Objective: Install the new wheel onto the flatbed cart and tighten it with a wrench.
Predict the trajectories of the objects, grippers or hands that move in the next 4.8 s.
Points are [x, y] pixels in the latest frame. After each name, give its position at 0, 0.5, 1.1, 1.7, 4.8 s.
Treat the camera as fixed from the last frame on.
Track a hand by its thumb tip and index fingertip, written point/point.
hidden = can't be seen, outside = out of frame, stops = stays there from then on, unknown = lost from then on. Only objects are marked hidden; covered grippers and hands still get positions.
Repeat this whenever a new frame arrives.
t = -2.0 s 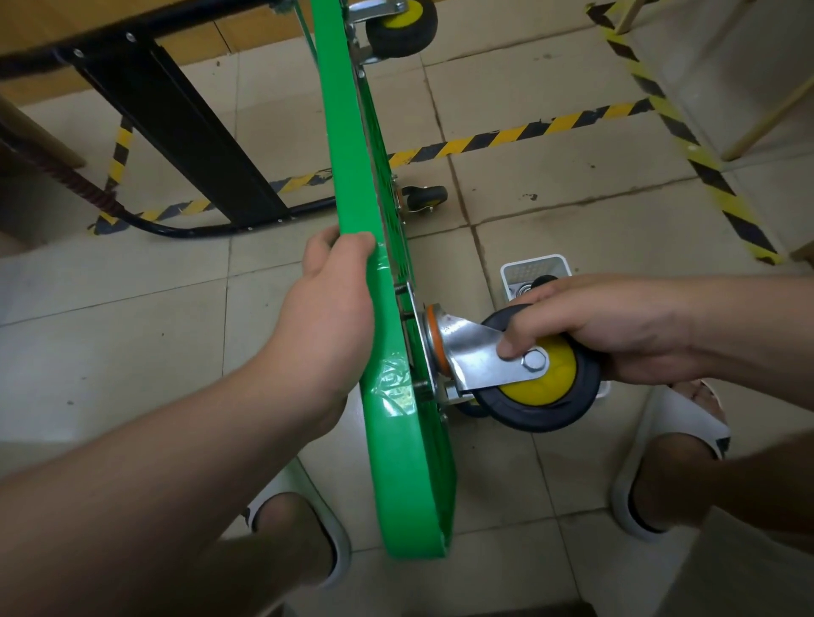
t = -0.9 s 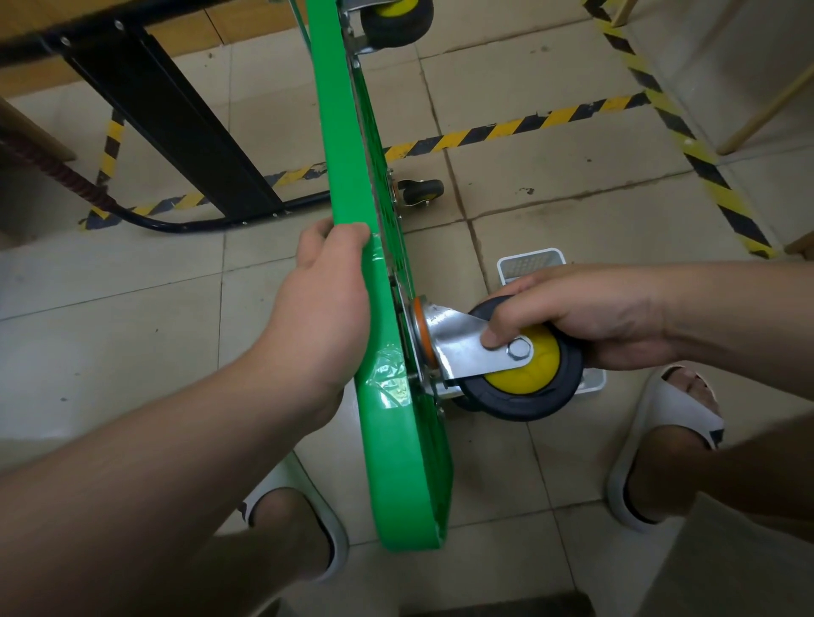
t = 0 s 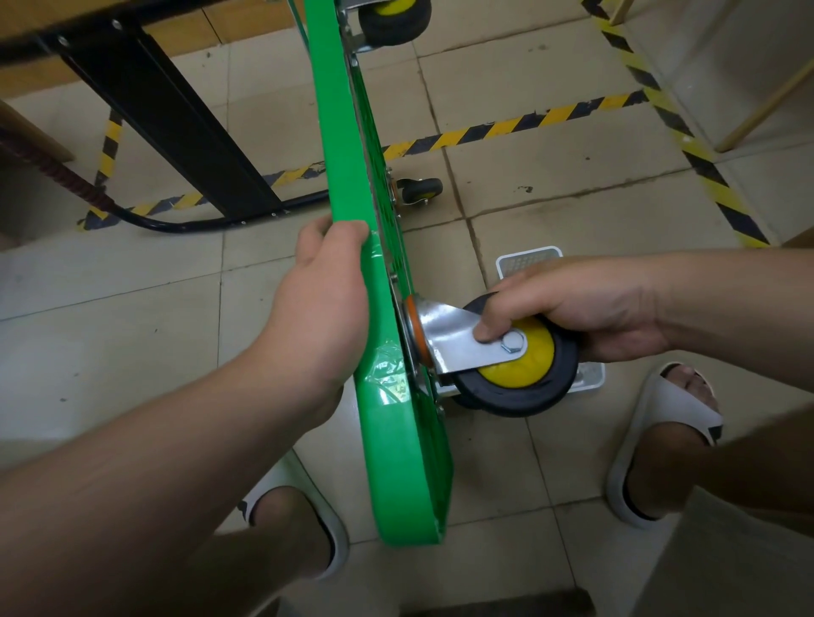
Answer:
black and yellow swivel caster with orange ring: [499, 351] [493, 354] [476, 338] [460, 327] hidden
left hand: [357, 226]/[368, 236] [357, 225]/[368, 237] [358, 222]/[366, 234] [401, 233]/[378, 229] unknown
right hand: [483, 346]/[478, 354] [476, 361]/[444, 331] [464, 368]/[432, 300] [468, 359]/[423, 291] unknown

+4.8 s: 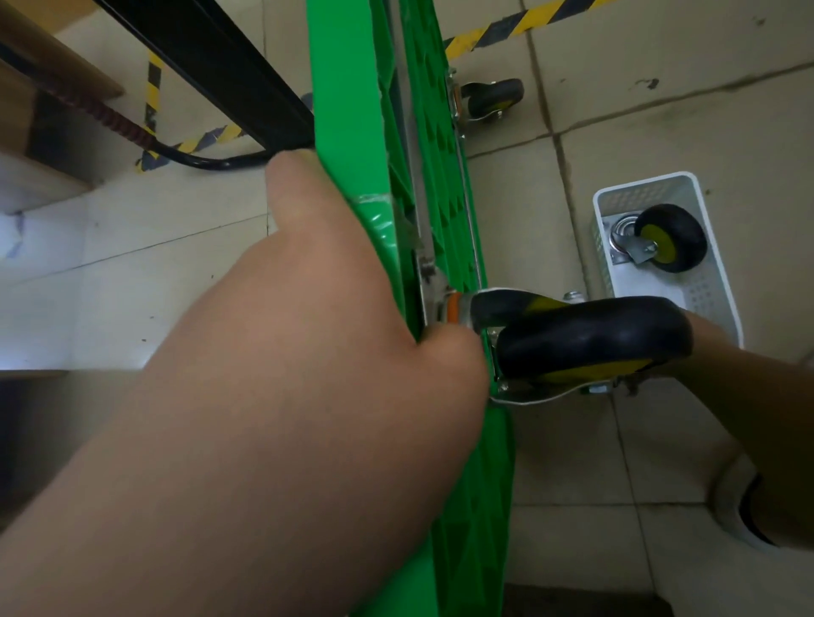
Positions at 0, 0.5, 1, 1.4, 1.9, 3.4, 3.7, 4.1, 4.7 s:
small steel nut: hidden hidden hidden [660, 203] [605, 235] [458, 284] stops

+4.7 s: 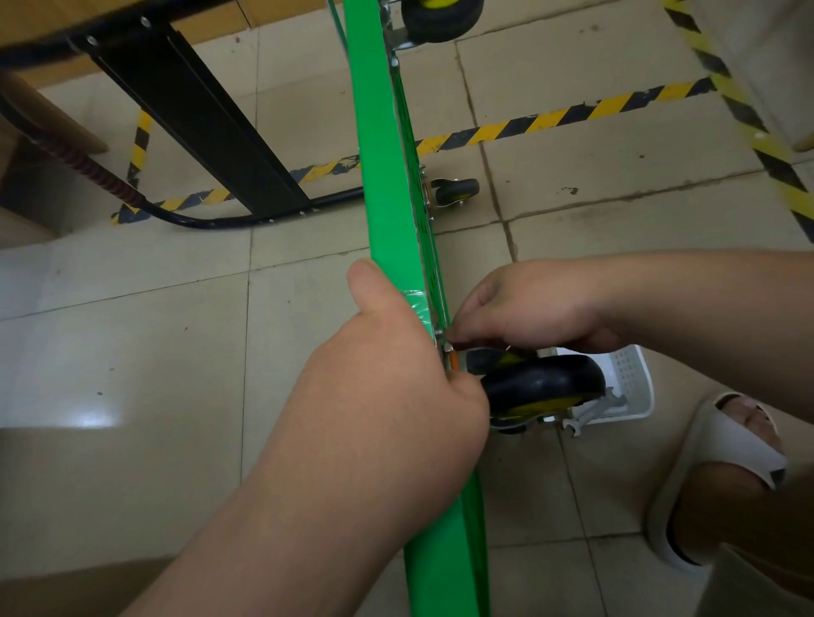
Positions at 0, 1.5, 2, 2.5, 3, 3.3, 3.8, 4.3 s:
right hand: [442, 338]/[461, 363] [438, 335]/[457, 362] [440, 346]/[453, 365] [458, 360]/[456, 366] [446, 345]/[452, 372] [446, 355]/[450, 363] [439, 332]/[442, 355] [441, 348]/[453, 370]

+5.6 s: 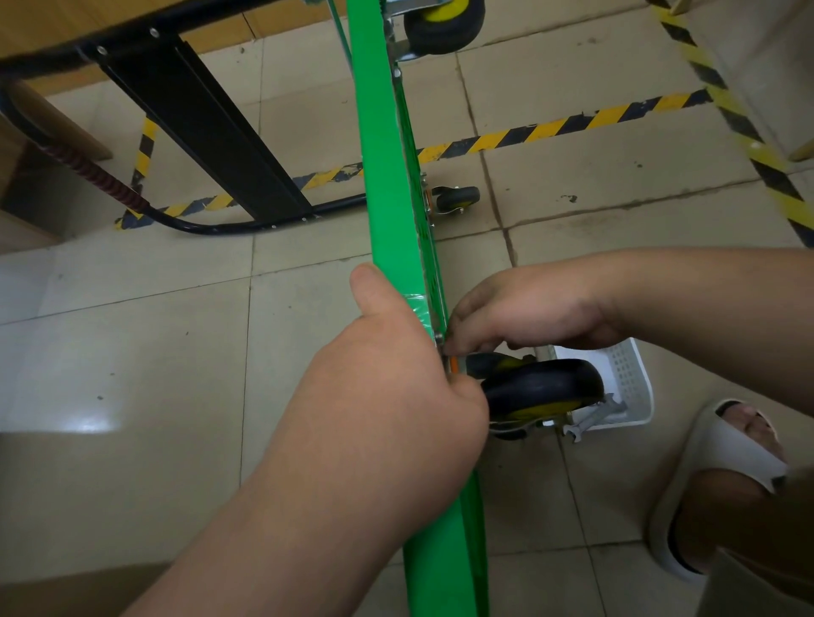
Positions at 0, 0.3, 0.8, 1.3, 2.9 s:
left hand: [479, 343]/[428, 348] [477, 340]/[430, 344] [475, 343]/[432, 342] [472, 340]/[421, 334] [457, 353]/[402, 298]
right hand: [445, 352]/[448, 364] [439, 346]/[456, 372] [447, 359]/[450, 369] [439, 346]/[449, 370] [446, 331]/[453, 360]

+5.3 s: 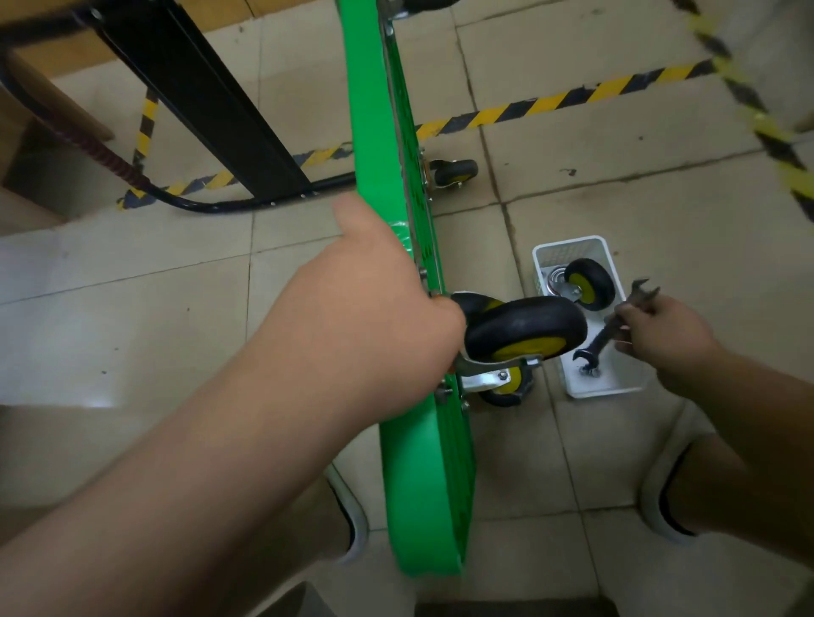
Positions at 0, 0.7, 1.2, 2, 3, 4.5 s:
black and yellow swivel caster with orange ring: [516, 329] [519, 334] [515, 326] [510, 316] [502, 305] [507, 311]
small steel nut: [424, 275] hidden hidden [422, 272] [419, 266] [434, 290]
steel open-ended wrench: [614, 326] [564, 145] [449, 151] [417, 176] [461, 235] [432, 227]
left hand: [435, 293]/[382, 260] [435, 295]/[381, 219] [436, 288]/[385, 233] [438, 283]/[383, 220] [447, 268]/[401, 248] [441, 279]/[398, 248]
right hand: [624, 308]/[616, 316] [565, 110]/[547, 126] [448, 141]/[440, 153] [420, 196]/[417, 190] [467, 230]/[465, 246] [436, 225]/[435, 241]

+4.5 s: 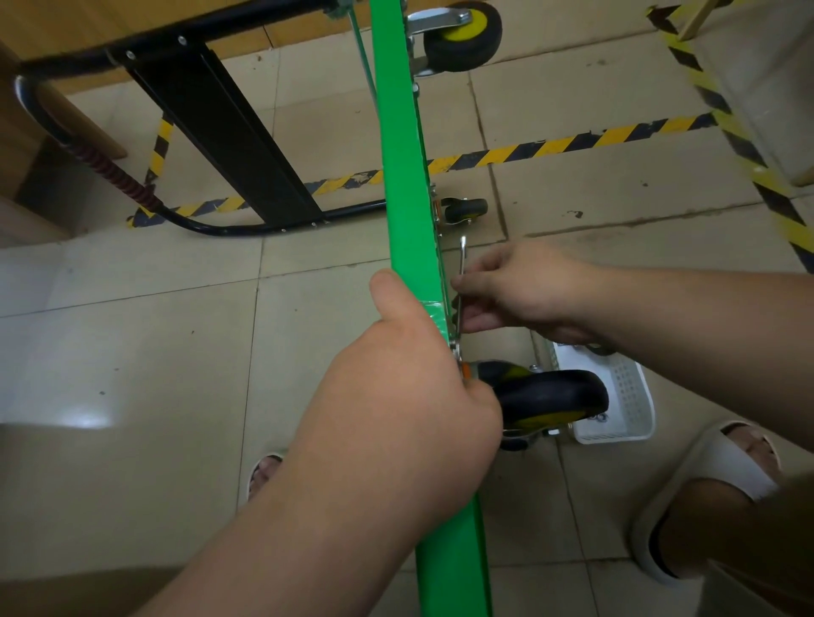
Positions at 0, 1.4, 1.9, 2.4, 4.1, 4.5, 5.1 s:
steel open-ended wrench: [460, 295] [457, 281] [448, 275] [465, 314] [458, 305] [471, 310] [443, 251]
left hand: [473, 355]/[435, 328] [465, 357]/[412, 293] [471, 356]/[424, 309] [478, 355]/[444, 341] [475, 354]/[430, 324] [468, 360]/[415, 300] [467, 356]/[406, 288]
right hand: [458, 282]/[455, 296] [457, 307]/[448, 286] [442, 269]/[442, 275] [465, 306]/[460, 322] [452, 295]/[454, 313] [470, 298]/[465, 312] [441, 258]/[443, 249]

